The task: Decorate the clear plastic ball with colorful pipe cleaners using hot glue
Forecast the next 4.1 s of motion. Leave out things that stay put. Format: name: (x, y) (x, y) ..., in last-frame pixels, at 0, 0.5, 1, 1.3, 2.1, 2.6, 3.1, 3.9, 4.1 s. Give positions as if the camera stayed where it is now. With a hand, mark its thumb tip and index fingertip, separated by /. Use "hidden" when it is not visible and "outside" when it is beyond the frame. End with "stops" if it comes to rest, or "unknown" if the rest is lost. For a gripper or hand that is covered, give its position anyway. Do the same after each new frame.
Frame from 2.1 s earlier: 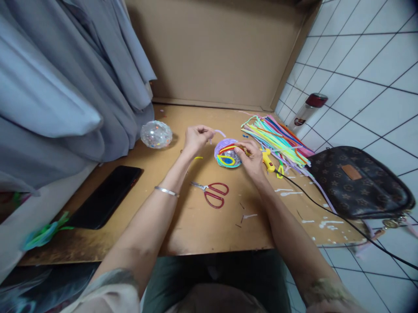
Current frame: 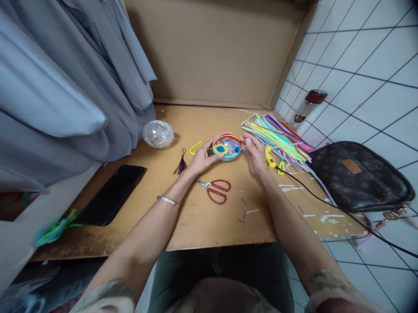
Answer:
yellow hot glue gun: (270, 158) (270, 158) (270, 158) (270, 158) (270, 158) (270, 158) (261, 152) (274, 154) (274, 154)
left hand: (225, 156)/(220, 140) (226, 159)/(218, 139) (212, 158)/(214, 141) (211, 154)/(211, 139) (223, 157)/(215, 139) (231, 162)/(219, 131) (231, 159)/(225, 134) (234, 160)/(229, 135) (234, 162)/(223, 132)
right hand: (247, 138)/(243, 135) (247, 139)/(244, 136) (248, 138)/(244, 135) (249, 138)/(244, 136) (249, 138)/(244, 136) (245, 139)/(240, 136) (260, 156)/(266, 151) (250, 153)/(254, 137) (237, 157)/(241, 140)

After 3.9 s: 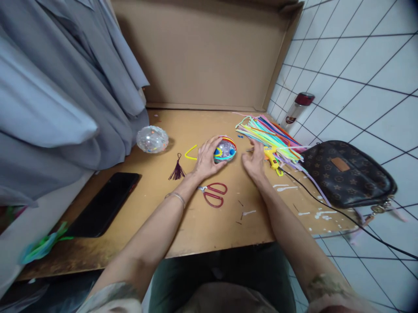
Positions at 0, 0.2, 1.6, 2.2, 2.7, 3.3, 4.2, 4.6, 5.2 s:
plastic ball decorated with pipe cleaners: (225, 150) (224, 149) (226, 141) (224, 147) (225, 146) (231, 147) stops
left hand: (229, 163)/(223, 138) (229, 164)/(217, 135) (212, 151)/(208, 131) (218, 157)/(215, 139) (215, 159)/(214, 140) (215, 160)/(219, 142) (221, 158)/(224, 159) (222, 155)/(222, 156) (224, 155)/(223, 157)
right hand: (244, 155)/(248, 139) (233, 159)/(236, 142) (231, 151)/(237, 135) (228, 156)/(235, 144) (229, 154)/(237, 140) (225, 156)/(238, 138) (228, 154)/(242, 141) stops

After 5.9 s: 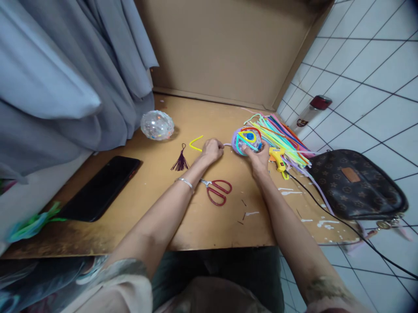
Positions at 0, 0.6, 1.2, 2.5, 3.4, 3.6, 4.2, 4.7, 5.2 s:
plastic ball decorated with pipe cleaners: (247, 142) (235, 143) stops
yellow pipe cleaner: (191, 143) (191, 143) (191, 143) (197, 138) (224, 151) (222, 150) (213, 151) (204, 156) (206, 163)
left hand: (220, 151)/(224, 148) (223, 150)/(224, 149) (221, 149)/(227, 142) (194, 142)/(192, 141) (222, 146)/(219, 150) (221, 148)/(220, 148) (214, 142)/(211, 148) (210, 132)/(206, 140) (214, 136)/(207, 145)
right hand: (242, 146)/(257, 140) (235, 150)/(245, 139) (226, 154)/(244, 138) (241, 150)/(245, 147) (230, 157)/(224, 156) (230, 155)/(228, 157) (221, 166)/(220, 174) (211, 174)/(211, 177) (205, 183)/(213, 190)

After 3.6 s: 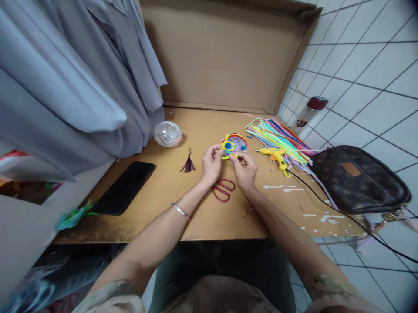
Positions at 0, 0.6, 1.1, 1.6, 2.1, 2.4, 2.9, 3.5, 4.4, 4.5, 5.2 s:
yellow pipe cleaner: (223, 150) (215, 151) (208, 157) (210, 162) (209, 156) (215, 161) (213, 158) (226, 165) (227, 181) (228, 181) (234, 182)
left hand: (223, 149)/(222, 150) (217, 145)/(214, 150) (213, 136)/(210, 144) (216, 140)/(211, 148) (208, 138)/(205, 146) (213, 142)/(211, 149) (212, 141)/(209, 149) (233, 152)/(230, 155) (229, 156)/(230, 160) (229, 157)/(229, 161) (226, 158)/(224, 163)
right hand: (231, 155)/(229, 157) (223, 164)/(223, 172) (215, 172)/(215, 176) (210, 180)/(217, 187) (218, 166)/(216, 161) (223, 159)/(218, 161) (219, 164)/(215, 156) (228, 155)/(227, 166) (231, 160)/(229, 166) (232, 160)/(232, 164) (232, 159)/(227, 161)

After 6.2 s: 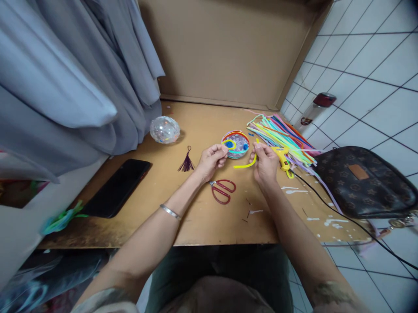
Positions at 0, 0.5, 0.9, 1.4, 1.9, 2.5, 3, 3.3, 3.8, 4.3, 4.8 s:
yellow pipe cleaner: (250, 164) (245, 161) (238, 164) (234, 166) (234, 168) (231, 171) (229, 171) (230, 167) (230, 166) (231, 164) (231, 162)
left hand: (232, 150)/(226, 153) (243, 161)/(235, 159) (235, 150)/(229, 153) (235, 151)/(231, 154) (237, 152)/(235, 155) (236, 152)/(233, 156) (236, 154)/(233, 157) (237, 152)/(231, 159) (239, 157)/(232, 161) stops
right hand: (255, 142)/(253, 146) (258, 144)/(255, 147) (243, 149)/(243, 148) (236, 154)/(235, 154) (236, 154)/(235, 155) (234, 156)/(235, 157) (233, 157)/(234, 159) (238, 153)/(236, 152) (237, 156)/(231, 157) (237, 157)/(235, 161) (236, 157)/(233, 161)

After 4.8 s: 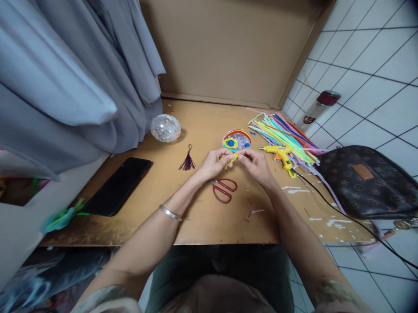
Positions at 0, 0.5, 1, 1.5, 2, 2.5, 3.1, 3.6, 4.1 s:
yellow pipe cleaner: (233, 161) (231, 162) (231, 162) (231, 163) (231, 162) (231, 159) (227, 173) stops
yellow hot glue gun: (280, 154) (280, 154) (280, 154) (280, 154) (280, 154) (280, 154) (276, 152) (279, 153) (293, 139)
left hand: (239, 157)/(232, 162) (239, 156)/(232, 160) (239, 158)/(234, 164) (238, 158)/(233, 163) (240, 157)/(231, 164) (237, 153)/(231, 161) (229, 154)/(230, 158) (237, 151)/(232, 156) (235, 147)/(229, 154)
right hand: (238, 156)/(235, 160) (234, 157)/(237, 160) (237, 156)/(237, 160) (237, 155)/(237, 156) (238, 155)/(234, 158) (238, 154)/(237, 159) (271, 150)/(280, 146) (276, 158)/(289, 152) (285, 141)/(288, 149)

